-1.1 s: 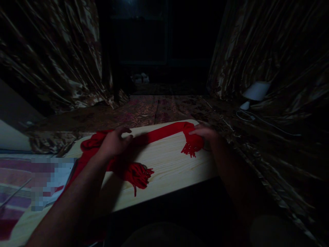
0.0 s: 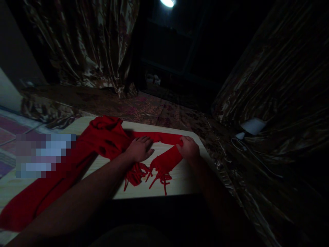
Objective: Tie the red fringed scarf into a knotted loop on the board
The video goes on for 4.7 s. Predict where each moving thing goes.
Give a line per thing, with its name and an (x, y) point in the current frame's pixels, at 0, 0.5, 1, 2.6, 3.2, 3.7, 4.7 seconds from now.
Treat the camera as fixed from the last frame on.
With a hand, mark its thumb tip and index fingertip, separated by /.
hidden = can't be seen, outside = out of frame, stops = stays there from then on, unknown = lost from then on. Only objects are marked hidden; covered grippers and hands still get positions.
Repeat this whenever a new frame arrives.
red fringed scarf: (135, 137) (137, 136) (137, 136) (142, 138) (143, 135) (145, 136) (148, 135)
left hand: (153, 150)/(152, 140) (153, 150)/(152, 135) (153, 150)/(152, 136) (158, 160)/(158, 157) (156, 164)/(159, 161) (162, 171)/(163, 165) (155, 147)/(153, 142)
right hand: (180, 144)/(180, 142) (190, 137)/(191, 135) (185, 136)/(183, 135) (184, 138)/(181, 134) (187, 135)/(182, 129) (184, 138)/(178, 134) (168, 143)/(170, 135)

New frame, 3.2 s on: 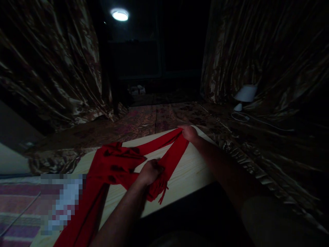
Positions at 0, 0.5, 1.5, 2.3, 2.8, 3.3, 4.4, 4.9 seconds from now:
red fringed scarf: (144, 149) (146, 149) (149, 147) (151, 139) (146, 141) (145, 143) (143, 147) (144, 158)
left hand: (164, 171)/(167, 167) (171, 175)/(171, 169) (158, 156)/(155, 151) (157, 151)/(155, 146) (139, 158)/(131, 156) (133, 160)/(130, 155) (127, 154)/(126, 152) (137, 159)/(137, 153)
right hand: (184, 131)/(178, 127) (183, 135)/(176, 133) (170, 145)/(170, 137) (170, 141)/(170, 136) (163, 151)/(163, 150) (164, 150)/(164, 150) (164, 150)/(164, 150) (153, 149)/(157, 152)

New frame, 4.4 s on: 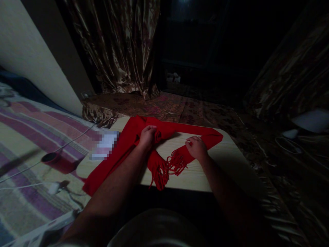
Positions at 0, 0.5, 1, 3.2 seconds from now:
red fringed scarf: (170, 130) (168, 140) (170, 138) (169, 147)
left hand: (156, 130)/(155, 128) (164, 137)/(165, 133) (163, 127)/(167, 134) (159, 125)/(159, 122)
right hand: (187, 142)/(186, 141) (179, 136)/(180, 140) (180, 130)/(177, 125) (174, 156)/(174, 152)

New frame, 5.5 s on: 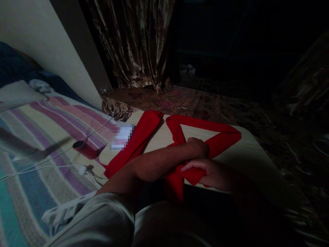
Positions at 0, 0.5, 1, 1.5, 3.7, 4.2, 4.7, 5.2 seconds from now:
red fringed scarf: (179, 137) (193, 148) (202, 143) (200, 146) (203, 141) (201, 139) stops
right hand: (197, 181)/(183, 171) (214, 174)/(200, 168) (226, 162)/(212, 149) (220, 165)/(219, 163) (274, 152)/(274, 153) (216, 161)/(218, 156) (222, 159)/(214, 157) (238, 158)/(235, 157)

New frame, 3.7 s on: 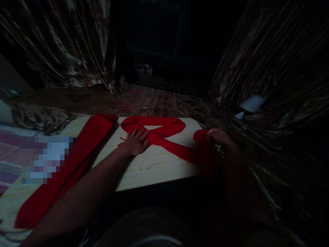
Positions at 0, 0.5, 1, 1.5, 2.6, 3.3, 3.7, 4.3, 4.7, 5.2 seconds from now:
left hand: (149, 141)/(148, 131) (149, 140)/(147, 130) (146, 134)/(144, 129) (147, 139)/(144, 130) (144, 135)/(139, 135) (149, 140)/(147, 136) (147, 138)/(151, 130) (151, 146)/(155, 139) (153, 147)/(156, 142) (153, 141)/(152, 137)
right hand: (208, 133)/(208, 134) (172, 152)/(174, 147) (176, 149)/(170, 150) (187, 145)/(186, 145) (178, 158)/(179, 151) (160, 162)/(156, 145) (156, 156)/(157, 144) (165, 153)/(168, 140) (178, 136)/(179, 134) (176, 129)/(179, 126)

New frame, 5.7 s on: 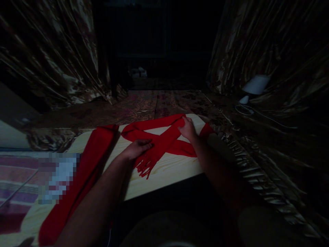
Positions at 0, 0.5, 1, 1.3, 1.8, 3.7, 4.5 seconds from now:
left hand: (154, 146)/(153, 142) (153, 147)/(154, 144) (146, 138)/(140, 132) (145, 139)/(143, 133) (144, 140)/(141, 133) stops
right hand: (179, 126)/(183, 116) (183, 126)/(183, 118) (176, 126)/(175, 118) (159, 133)/(153, 131) (160, 130)/(153, 123) (187, 128)/(186, 125) (175, 127)/(178, 121)

